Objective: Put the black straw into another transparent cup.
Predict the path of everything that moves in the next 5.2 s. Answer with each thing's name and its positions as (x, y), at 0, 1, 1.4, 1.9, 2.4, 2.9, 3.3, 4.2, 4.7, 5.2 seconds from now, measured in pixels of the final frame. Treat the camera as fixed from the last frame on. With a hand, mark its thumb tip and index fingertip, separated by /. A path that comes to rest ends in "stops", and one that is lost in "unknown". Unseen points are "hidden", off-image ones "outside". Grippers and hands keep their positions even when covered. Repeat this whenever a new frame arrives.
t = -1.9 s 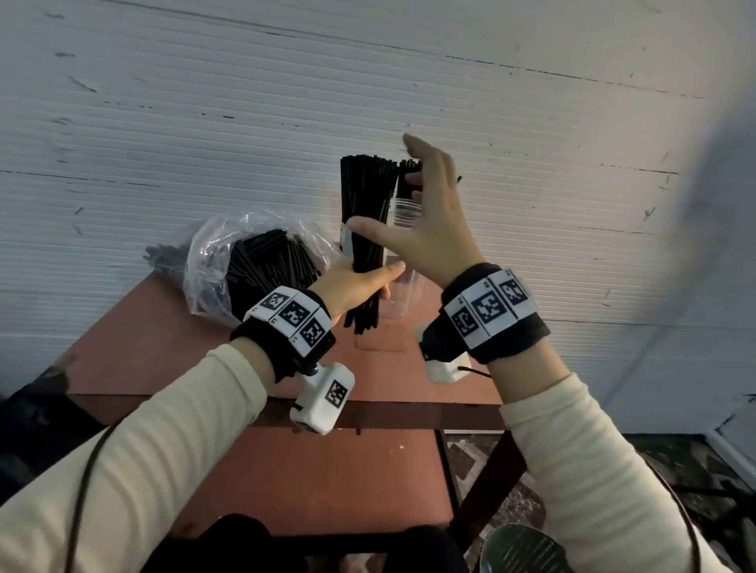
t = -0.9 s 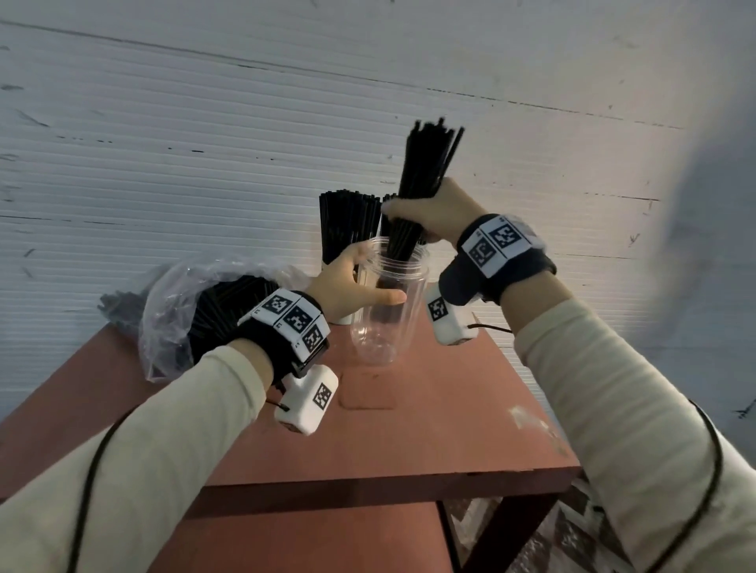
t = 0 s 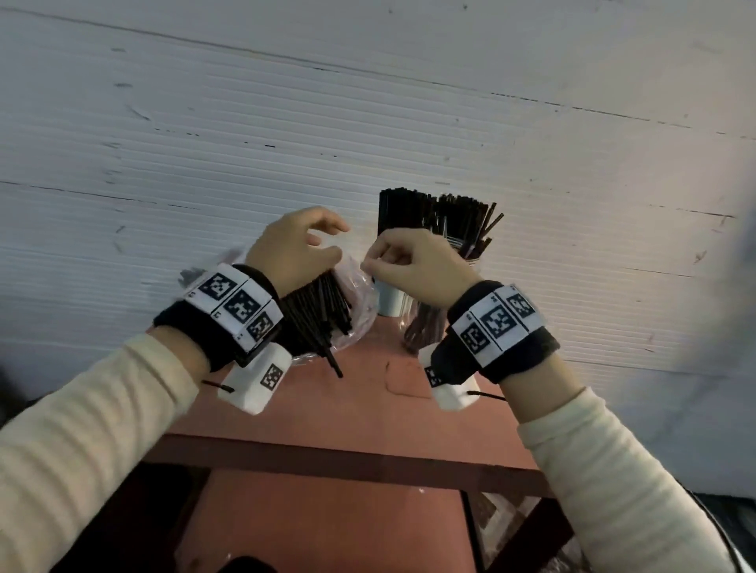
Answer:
bundle of black straws: hidden (281, 302) (285, 301) (286, 298) (292, 293) (321, 292) (385, 299) (426, 269) (449, 327) (451, 334)
clear plastic bag of straws: (319, 307) (263, 306) (265, 301) (274, 299) (275, 303) (281, 296) stops
left hand: (345, 253)/(354, 228) (247, 318)/(287, 263) (238, 295)/(277, 242) (235, 295)/(277, 244) (236, 298)/(278, 248) (312, 314)/(318, 258) (374, 308)/(382, 288) (463, 273)/(452, 275) (487, 349)/(492, 324) (486, 360)/(476, 357)
right hand: (366, 259)/(372, 264) (271, 324)/(269, 289) (283, 322)/(269, 306) (292, 311)/(275, 292) (296, 310)/(282, 292) (345, 316)/(337, 301) (381, 323)/(369, 301) (472, 147)/(455, 133) (438, 255)/(430, 253) (450, 273)/(450, 254)

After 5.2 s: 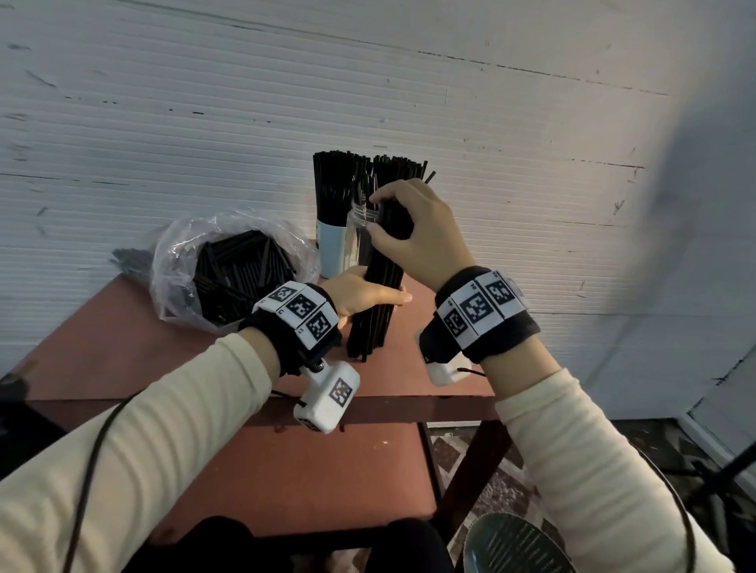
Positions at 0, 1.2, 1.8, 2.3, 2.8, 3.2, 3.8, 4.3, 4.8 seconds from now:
bundle of black straws: (380, 281) (444, 124) (439, 117) (401, 187) (384, 228) hidden hidden hidden hidden
single black straw: (331, 337) (331, 337) (331, 337) (331, 337) (331, 337) (331, 337) (284, 310) hidden hidden
clear plastic bag of straws: (230, 269) (230, 269) (230, 269) (230, 269) (230, 269) (230, 269) (226, 272) (217, 270) (216, 265)
left hand: (416, 304)/(408, 303) (398, 240)/(349, 178) (392, 243)/(368, 205) (383, 245)/(372, 205) (389, 244)/(375, 206) (297, 217)/(315, 201) (184, 261)/(212, 223) (162, 255)/(209, 219) (165, 251)/(207, 213)
right hand: (373, 223)/(373, 204) (428, 100)/(444, 105) (425, 93)/(443, 96) (378, 175)/(401, 184) (371, 170)/(364, 169) (318, 232)/(322, 230) (281, 309)/(274, 296) (226, 280)/(255, 256) (239, 281)/(223, 267)

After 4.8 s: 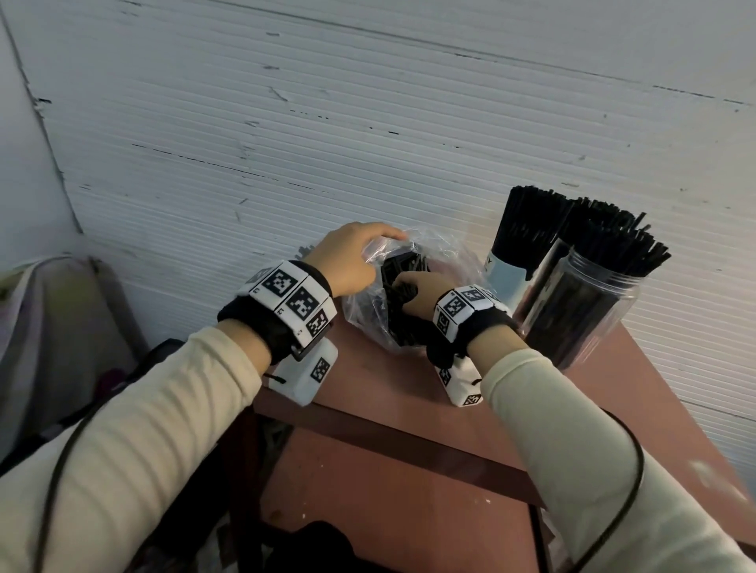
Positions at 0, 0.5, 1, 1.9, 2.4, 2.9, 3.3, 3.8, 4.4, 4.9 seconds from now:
bundle of black straws: (403, 292) (423, 286) (483, 309) (534, 324) (560, 345) (754, 183) (676, 202) (598, 274) hidden hidden
clear plastic bag of straws: (402, 287) (405, 292) (419, 287) stops
left hand: (363, 266)/(408, 236) (366, 272)/(404, 237) (471, 342)/(495, 282) (585, 349)/(566, 355) (621, 391)/(607, 395) (621, 310)/(584, 235) (604, 307)/(578, 247) (607, 306)/(579, 246) (592, 303)/(560, 243) (421, 237)/(438, 228)
right hand: (407, 303)/(392, 285) (437, 301)/(424, 299) (501, 332)/(483, 327) (553, 270)/(545, 252) (560, 324)/(575, 333) outside (669, 182)/(698, 189) (631, 201)/(650, 147) (596, 224)/(602, 187) (434, 302)/(432, 300)

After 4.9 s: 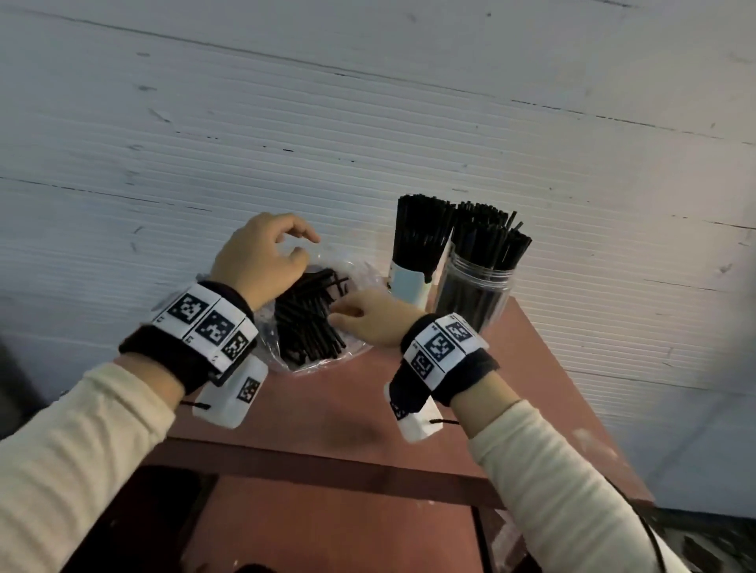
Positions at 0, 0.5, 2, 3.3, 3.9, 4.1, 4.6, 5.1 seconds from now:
bundle of black straws: hidden (295, 307) (292, 291) (391, 328) (430, 273) (448, 255) (436, 319) (442, 312)
clear plastic bag of straws: (313, 311) (289, 309) (276, 303) (297, 294) stops
left hand: (304, 253)/(319, 242) (246, 307)/(299, 261) (229, 293)/(274, 245) (350, 358)/(393, 310) (401, 298)/(397, 295) (450, 278)/(440, 280) (483, 332)/(465, 329) (492, 329)/(462, 354)
right hand: (327, 316)/(331, 313) (271, 331)/(294, 313) (283, 306)/(279, 279) (416, 343)/(403, 332) (498, 242)/(495, 216) (526, 166)/(546, 119) (436, 263)/(421, 221) (432, 276)/(447, 234)

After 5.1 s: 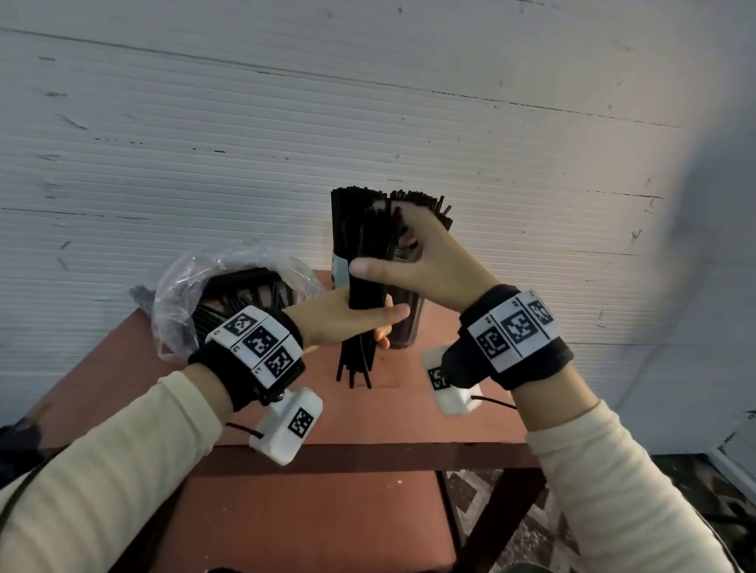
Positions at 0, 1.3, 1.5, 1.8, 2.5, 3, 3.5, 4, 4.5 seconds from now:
bundle of black straws: (367, 293) (420, 226) (412, 249) (412, 249) hidden hidden hidden hidden hidden
bundle of black straws: hidden hidden hidden hidden hidden hidden (233, 328) (218, 321) (218, 322)
left hand: (413, 303)/(389, 330) (421, 284)/(403, 244) (423, 285)/(403, 244) (420, 282)/(386, 238) (384, 273)/(370, 223) (211, 272)/(219, 250) (164, 340)/(206, 264) (162, 335)/(206, 248) (161, 331)/(196, 264)
right hand: (346, 259)/(365, 220) (396, 202)/(416, 189) (407, 177)/(424, 130) (412, 180)/(405, 165) (383, 185)/(382, 165) (241, 325)/(262, 318) (252, 330)/(250, 318) (209, 350)/(212, 306) (235, 332)/(209, 317)

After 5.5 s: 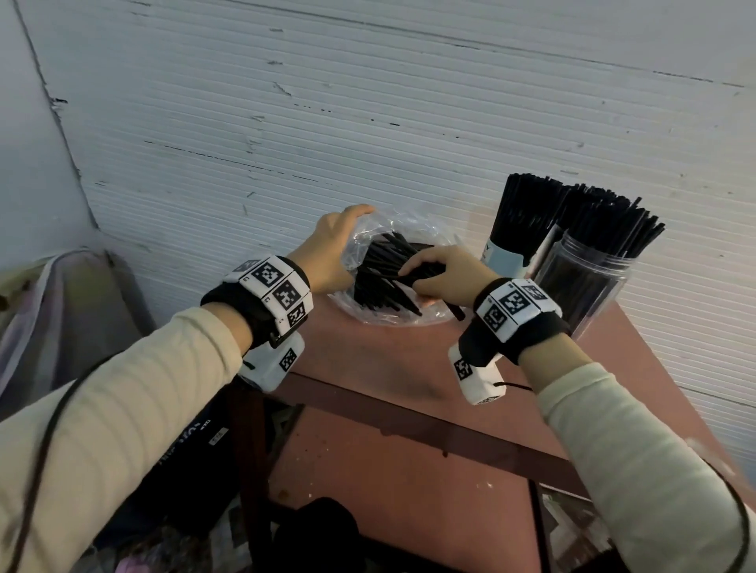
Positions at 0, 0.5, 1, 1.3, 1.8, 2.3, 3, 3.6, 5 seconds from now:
bundle of black straws: (404, 265) (476, 297) (544, 244) (596, 237) (562, 294) (550, 311) (654, 255) (709, 158) (588, 267)
left hand: (353, 279)/(372, 208) (452, 331)/(480, 264) (545, 265)/(532, 267) (616, 261)/(595, 274) (594, 291)/(592, 285) (598, 332)/(568, 350) (655, 327)/(610, 276) (601, 292)/(575, 239) (604, 293)/(563, 240)
right hand: (418, 286)/(400, 276) (487, 318)/(468, 306) (710, 173)/(638, 177) (660, 142)/(697, 63) (560, 207)/(562, 168) (552, 246)/(550, 231) (620, 240)/(633, 248) (697, 130)/(703, 137) (602, 216)/(592, 193)

